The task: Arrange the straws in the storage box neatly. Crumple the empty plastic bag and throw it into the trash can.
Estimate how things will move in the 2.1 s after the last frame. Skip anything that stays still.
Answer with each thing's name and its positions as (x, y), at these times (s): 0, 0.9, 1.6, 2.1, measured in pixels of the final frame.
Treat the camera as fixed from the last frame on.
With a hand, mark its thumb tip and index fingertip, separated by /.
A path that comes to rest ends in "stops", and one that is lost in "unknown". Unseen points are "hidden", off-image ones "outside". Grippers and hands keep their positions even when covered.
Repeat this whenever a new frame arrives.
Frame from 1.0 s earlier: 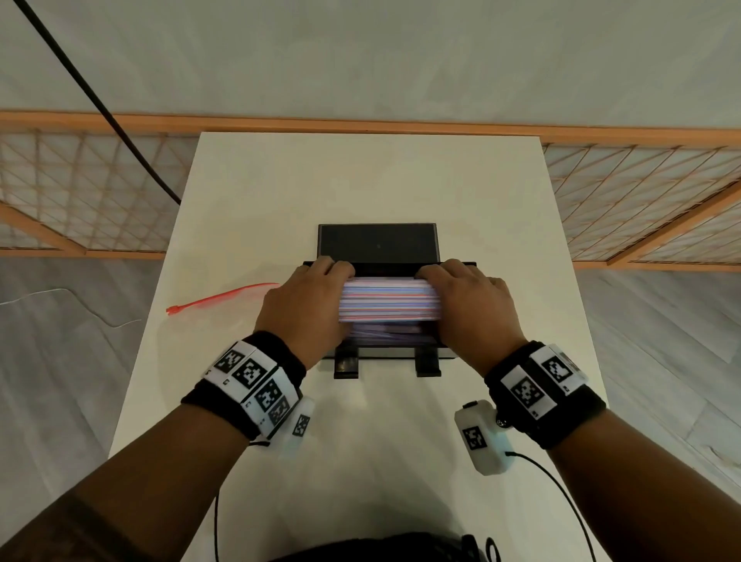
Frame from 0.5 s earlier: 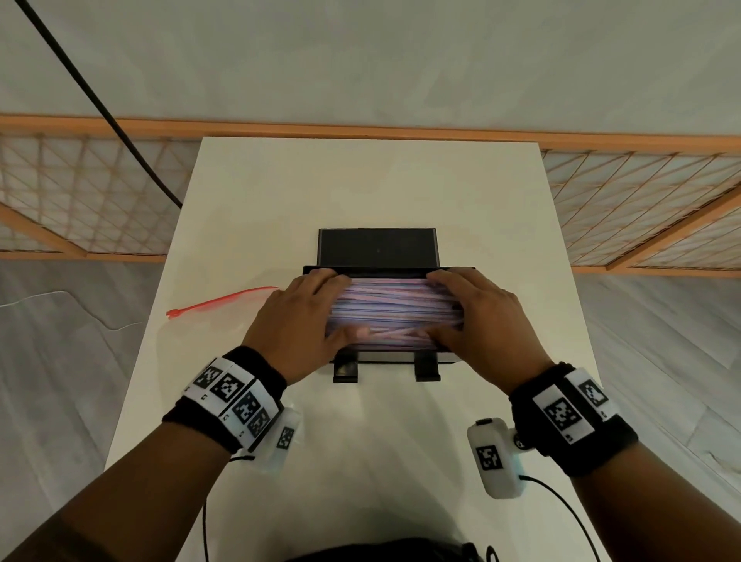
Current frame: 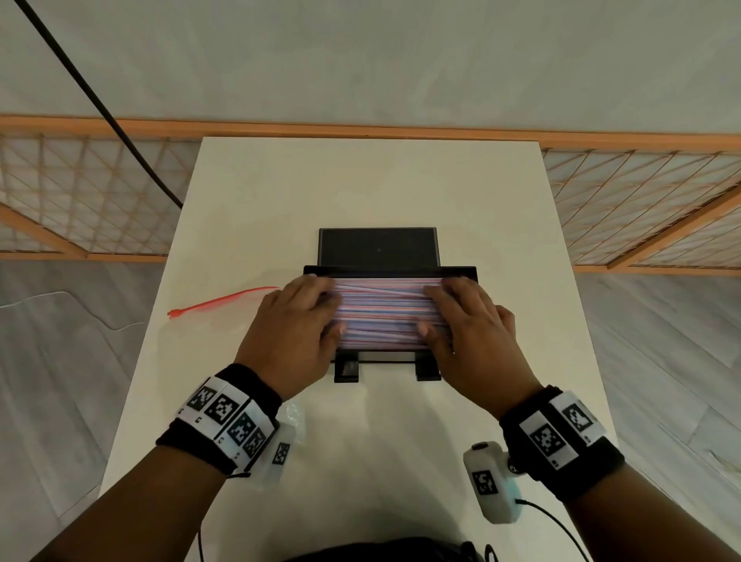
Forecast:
clear plastic bag with red zip: (222, 344) (222, 344) (222, 344) (113, 437)
left hand: (337, 324)/(335, 306) (308, 294)/(306, 264) (268, 423)/(222, 341) (108, 404)/(115, 400)
right hand: (425, 324)/(428, 294) (450, 291)/(463, 261) (376, 380)/(368, 340) (122, 435)/(129, 394)

